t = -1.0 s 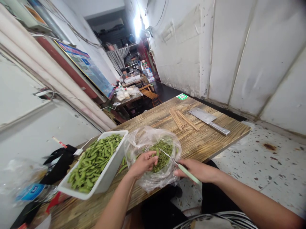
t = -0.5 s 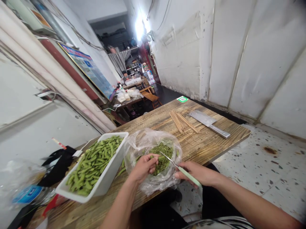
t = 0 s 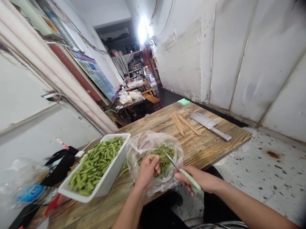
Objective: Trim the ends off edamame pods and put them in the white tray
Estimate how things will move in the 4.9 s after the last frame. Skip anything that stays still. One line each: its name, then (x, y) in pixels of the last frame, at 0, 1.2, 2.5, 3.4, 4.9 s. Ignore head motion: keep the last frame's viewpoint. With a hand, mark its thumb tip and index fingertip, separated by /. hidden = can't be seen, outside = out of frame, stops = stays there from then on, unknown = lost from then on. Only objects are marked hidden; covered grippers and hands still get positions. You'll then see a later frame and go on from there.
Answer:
green-handled scissors: (182, 172) (177, 174) (195, 184) (183, 173) (181, 177)
small handful of edamame pods: (156, 162) (158, 170) (166, 162) (157, 166) (149, 161)
left hand: (161, 155)/(159, 159) (164, 163)/(165, 170) (164, 169)/(172, 165) (163, 162)/(161, 171) (151, 158)/(149, 159)
right hand: (175, 175)/(179, 179) (173, 184)/(176, 183) (194, 195)/(198, 193) (177, 183)/(180, 183) (174, 184)/(181, 186)

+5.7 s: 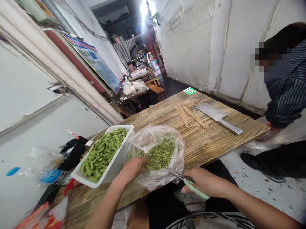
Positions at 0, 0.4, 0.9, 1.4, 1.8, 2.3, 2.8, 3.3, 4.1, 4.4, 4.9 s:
green-handled scissors: (186, 182) (185, 172) (184, 174) (184, 174) (186, 174) (184, 175) (184, 173) (185, 174) (185, 172) (182, 172) (184, 174)
small handful of edamame pods: (145, 165) (151, 158) (159, 166) (155, 161) (155, 160) (158, 161) (159, 161) (167, 167) hidden hidden hidden
left hand: (142, 170)/(148, 169) (154, 159)/(148, 165) (164, 167)/(160, 175) (159, 157)/(159, 156) (157, 154)/(156, 159) (159, 155)/(159, 160) (161, 154)/(161, 158) (169, 162)/(171, 164) (95, 149)/(95, 143) (120, 156)/(123, 149) (155, 162)/(157, 162)
right hand: (183, 192)/(184, 186) (179, 182)/(184, 180) (179, 185)/(184, 181) (177, 184)/(182, 183) (178, 181)/(178, 178) (175, 184)/(179, 182) (176, 181)/(182, 181) (179, 187)/(182, 181) (176, 180)/(181, 179) (175, 181)/(180, 180) (179, 184)/(180, 178)

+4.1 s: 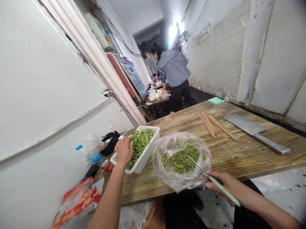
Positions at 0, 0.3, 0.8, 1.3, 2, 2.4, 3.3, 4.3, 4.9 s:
green-handled scissors: (213, 179) (209, 179) (212, 181) (212, 180) (213, 182) (213, 183) (213, 188) (215, 189) (215, 189)
small handful of edamame pods: hidden hidden (176, 163) (182, 161) (188, 162) (191, 172) (180, 166) (175, 170) (171, 161)
left hand: (131, 142)/(131, 137) (150, 151)/(152, 146) (179, 165)/(181, 165) (187, 161)/(186, 158) (188, 159)/(187, 161) (194, 166)/(195, 172) (182, 166)/(182, 162) (178, 173)/(178, 174) (175, 157)/(173, 167)
right hand: (204, 185)/(208, 187) (202, 185)/(206, 187) (207, 189)/(206, 185) (205, 186)/(207, 187) (205, 185)/(212, 191) (207, 192)/(209, 192) (208, 193)/(210, 196) (209, 195)/(211, 197) (209, 195)/(211, 196)

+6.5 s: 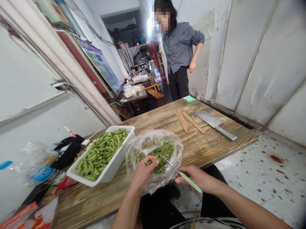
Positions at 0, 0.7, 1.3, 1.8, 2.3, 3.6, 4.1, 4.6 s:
small handful of edamame pods: (150, 163) (155, 167) (132, 163) hidden hidden hidden hidden hidden
left hand: (160, 160)/(158, 160) (165, 164)/(163, 173) (137, 158)/(140, 158) (114, 156)/(104, 148) (139, 164)/(140, 165) (150, 157)/(155, 163) unknown
right hand: (175, 181)/(179, 183) (177, 188)/(182, 185) (176, 184)/(181, 185) stops

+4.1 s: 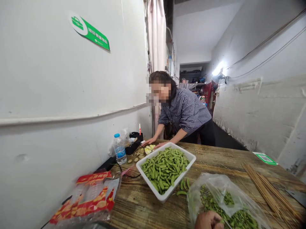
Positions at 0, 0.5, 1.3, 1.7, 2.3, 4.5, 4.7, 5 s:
small handful of edamame pods: hidden (216, 228) outside outside (221, 226) hidden hidden hidden

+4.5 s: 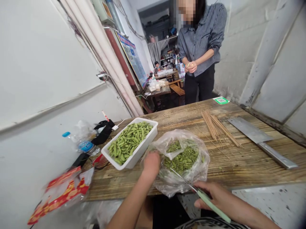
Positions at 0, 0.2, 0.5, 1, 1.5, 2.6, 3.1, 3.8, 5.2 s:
green-handled scissors: (199, 193) (201, 193) (196, 185) (200, 171) (205, 194) (198, 192) (204, 191) (201, 189) (202, 191)
small handful of edamame pods: hidden hidden hidden (170, 167) (176, 173) (176, 167) (177, 169) (173, 173) (173, 166)
right hand: (195, 205)/(191, 195) (196, 205)/(195, 198) (191, 194)/(194, 191) (196, 177)/(198, 177) (201, 207)/(199, 200) (192, 202)/(197, 203) (200, 205)/(195, 188) (198, 209)/(196, 186) (196, 194)/(199, 201)

